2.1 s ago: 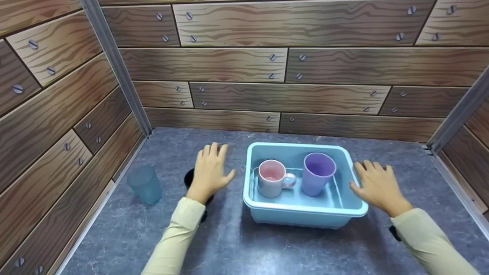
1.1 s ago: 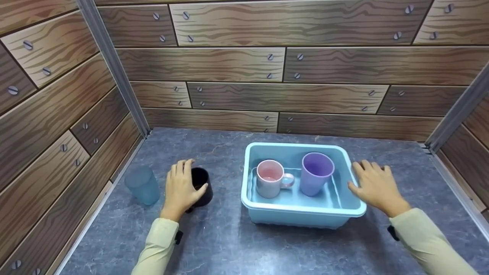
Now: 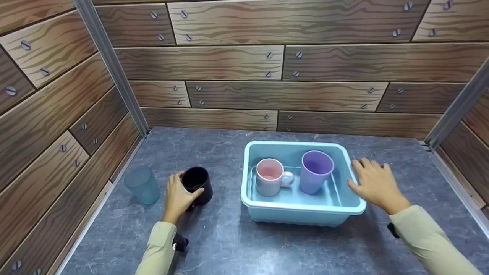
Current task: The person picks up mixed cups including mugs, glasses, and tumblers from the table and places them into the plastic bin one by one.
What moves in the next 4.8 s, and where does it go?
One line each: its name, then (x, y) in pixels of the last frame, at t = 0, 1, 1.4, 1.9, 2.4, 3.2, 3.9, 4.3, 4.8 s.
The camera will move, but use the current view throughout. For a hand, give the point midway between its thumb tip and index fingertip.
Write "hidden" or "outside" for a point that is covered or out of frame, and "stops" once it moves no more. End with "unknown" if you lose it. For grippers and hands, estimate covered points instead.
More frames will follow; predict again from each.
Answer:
left hand: (202, 182) (205, 181) (204, 184) (204, 183) (199, 189) (196, 191) (196, 191) (194, 191) (191, 192)

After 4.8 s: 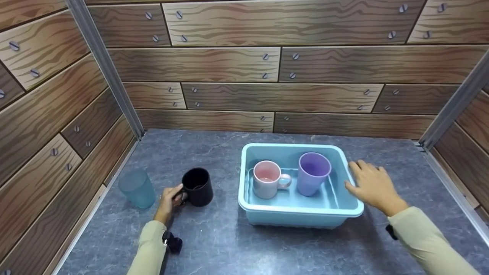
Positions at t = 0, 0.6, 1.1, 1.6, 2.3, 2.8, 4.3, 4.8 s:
black mug: (197, 187) (197, 186) (197, 185) (197, 181) (197, 181) (200, 179) (210, 164) (232, 160)
left hand: (188, 195) (187, 194) (188, 190) (192, 184) (188, 185) (190, 183) (194, 169) (213, 162)

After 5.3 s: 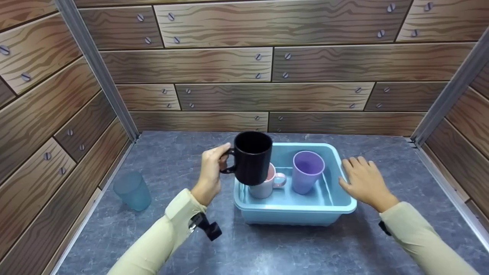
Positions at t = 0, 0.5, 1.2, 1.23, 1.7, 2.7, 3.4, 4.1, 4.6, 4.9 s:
black mug: (252, 158) (271, 161) (289, 167) (290, 168) (295, 174) (297, 182) (303, 182) (307, 186) (309, 190) (312, 190)
left hand: (233, 156) (253, 154) (277, 159) (277, 159) (288, 162) (293, 171) (296, 179) (303, 185) (302, 190) (303, 192)

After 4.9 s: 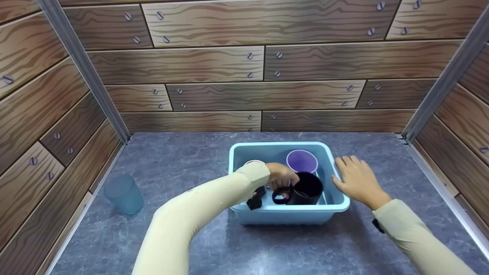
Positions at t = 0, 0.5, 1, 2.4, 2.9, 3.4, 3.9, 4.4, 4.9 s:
left hand: (297, 191) (297, 189) (300, 192) (301, 196) (300, 194) (291, 188) (285, 177) (270, 154) (222, 131)

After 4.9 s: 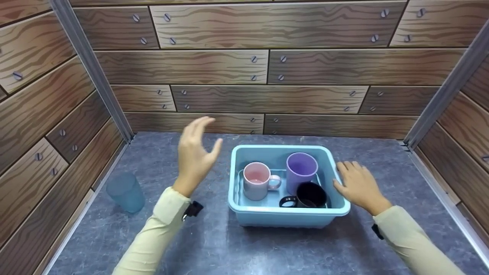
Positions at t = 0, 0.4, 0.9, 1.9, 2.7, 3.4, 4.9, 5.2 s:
left hand: (225, 133) (182, 129) (148, 149) (125, 174) (128, 184) (132, 188) (135, 194) (135, 195)

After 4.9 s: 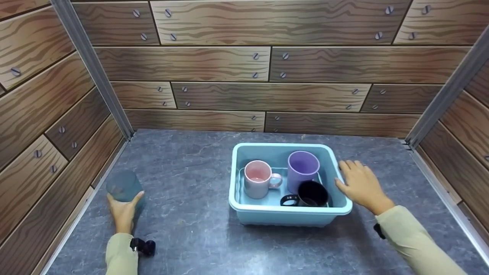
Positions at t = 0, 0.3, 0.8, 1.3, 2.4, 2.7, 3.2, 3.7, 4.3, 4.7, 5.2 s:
translucent teal tumbler: (126, 190) (126, 190) (125, 188) (133, 177) (161, 159) (176, 154) (202, 152) (220, 148) (237, 148) (245, 151) (253, 154)
left hand: (136, 192) (135, 193) (134, 191) (142, 181) (177, 159) (191, 157) (217, 155) (233, 151) (250, 151) (256, 152) (263, 152)

